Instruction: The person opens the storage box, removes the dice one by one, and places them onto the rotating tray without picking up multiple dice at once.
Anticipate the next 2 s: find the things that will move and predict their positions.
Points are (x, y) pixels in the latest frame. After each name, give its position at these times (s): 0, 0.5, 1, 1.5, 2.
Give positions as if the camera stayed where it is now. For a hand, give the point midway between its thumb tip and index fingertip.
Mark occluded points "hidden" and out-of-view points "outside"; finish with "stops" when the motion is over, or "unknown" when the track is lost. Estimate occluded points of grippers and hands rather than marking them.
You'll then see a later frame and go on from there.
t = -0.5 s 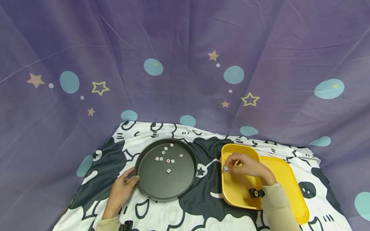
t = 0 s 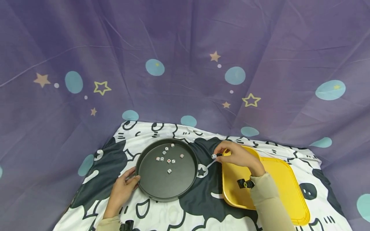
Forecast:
small white die: (214, 156) (193, 148) (173, 146) (167, 149) (170, 156)
right hand: (212, 157) (190, 148) (170, 147) (164, 149) (165, 150)

